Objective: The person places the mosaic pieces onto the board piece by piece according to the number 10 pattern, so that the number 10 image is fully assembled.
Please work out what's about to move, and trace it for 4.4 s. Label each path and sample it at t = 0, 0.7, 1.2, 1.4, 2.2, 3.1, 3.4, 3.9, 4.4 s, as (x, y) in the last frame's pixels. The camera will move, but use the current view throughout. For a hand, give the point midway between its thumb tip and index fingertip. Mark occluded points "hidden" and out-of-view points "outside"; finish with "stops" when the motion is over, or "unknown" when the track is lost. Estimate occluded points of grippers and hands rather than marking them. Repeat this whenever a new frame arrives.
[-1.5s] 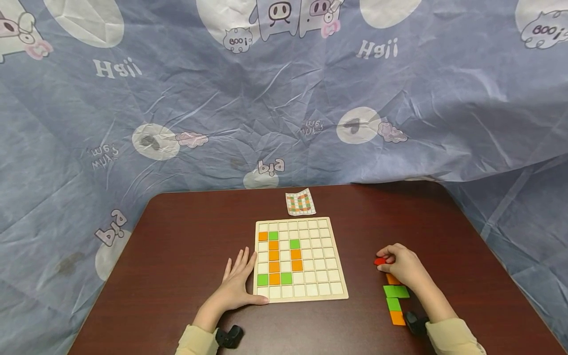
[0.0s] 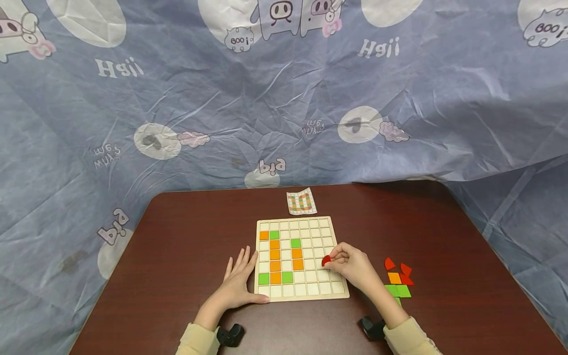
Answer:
red quarter-circle tile: (327, 260) (301, 268) (300, 276) stops
right hand: (334, 263) (308, 270) (305, 277) (304, 276) (306, 278) (380, 268) (394, 277) (398, 283) (397, 286)

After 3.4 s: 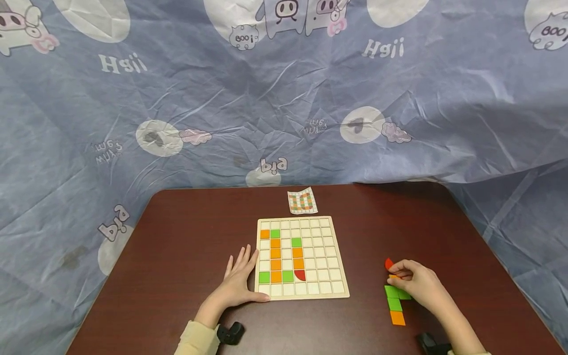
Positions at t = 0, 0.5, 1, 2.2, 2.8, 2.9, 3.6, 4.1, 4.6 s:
orange square tile: (394, 277) (395, 281) (397, 283) (326, 269) (312, 272) stops
right hand: (395, 278) (398, 284) (398, 286) (332, 270) (319, 272) (319, 273) (319, 276) (325, 269) (364, 257)

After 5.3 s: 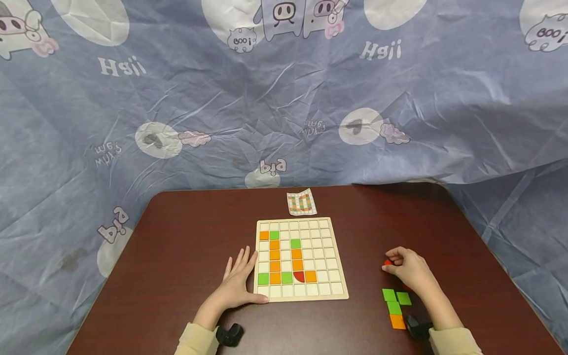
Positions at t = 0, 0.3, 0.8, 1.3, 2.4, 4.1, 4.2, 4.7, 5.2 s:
red quarter-circle tile: (388, 263) (389, 264) (386, 264) (385, 266) (338, 263) (321, 275) stops
right hand: (392, 262) (392, 264) (392, 267) (390, 267) (345, 265) (328, 272) (329, 270) (355, 268) (381, 279)

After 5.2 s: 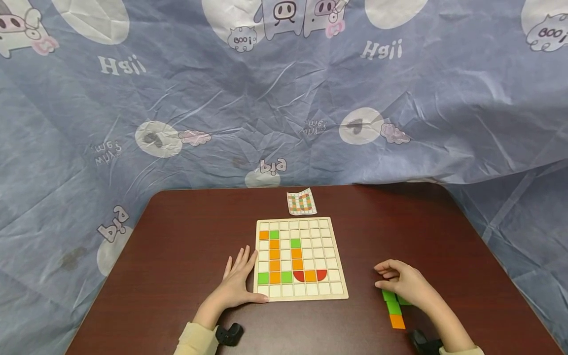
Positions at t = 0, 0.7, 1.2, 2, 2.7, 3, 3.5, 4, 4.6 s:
green square tile: (389, 295) (388, 293) (390, 293) (360, 266) (330, 260) (322, 260) stops
right hand: (381, 279) (390, 296) (390, 295) (363, 269) (333, 258) (329, 259) (327, 261) (327, 263) (343, 260)

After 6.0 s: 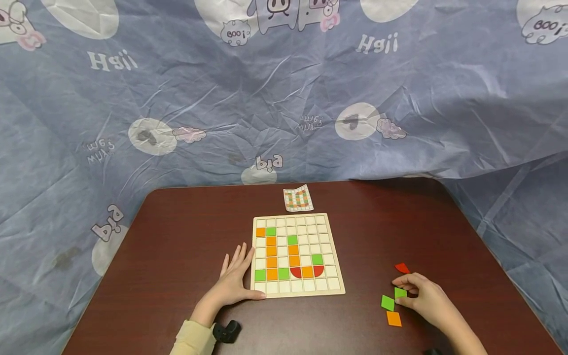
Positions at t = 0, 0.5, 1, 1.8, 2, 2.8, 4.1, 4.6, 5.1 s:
green square tile: (400, 293) (402, 293) (398, 284) (349, 262) (339, 254) (317, 247) stops
right hand: (400, 294) (401, 295) (397, 287) (353, 260) (344, 252) (324, 245) (340, 246) (360, 262) (380, 288)

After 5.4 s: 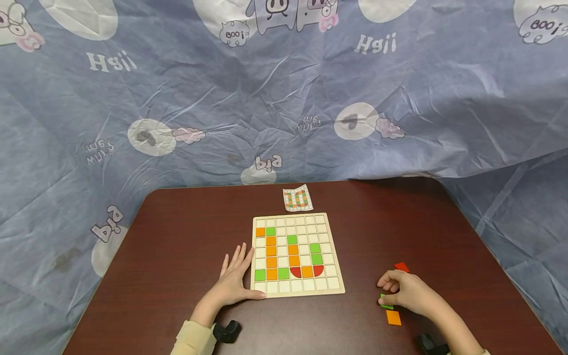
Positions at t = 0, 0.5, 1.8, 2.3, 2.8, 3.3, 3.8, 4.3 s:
green square tile: (386, 302) (385, 297) (351, 265) (329, 238) (319, 233) (314, 237) stops
right hand: (385, 296) (385, 300) (359, 268) (338, 239) (327, 232) (322, 235) (320, 238) (326, 238)

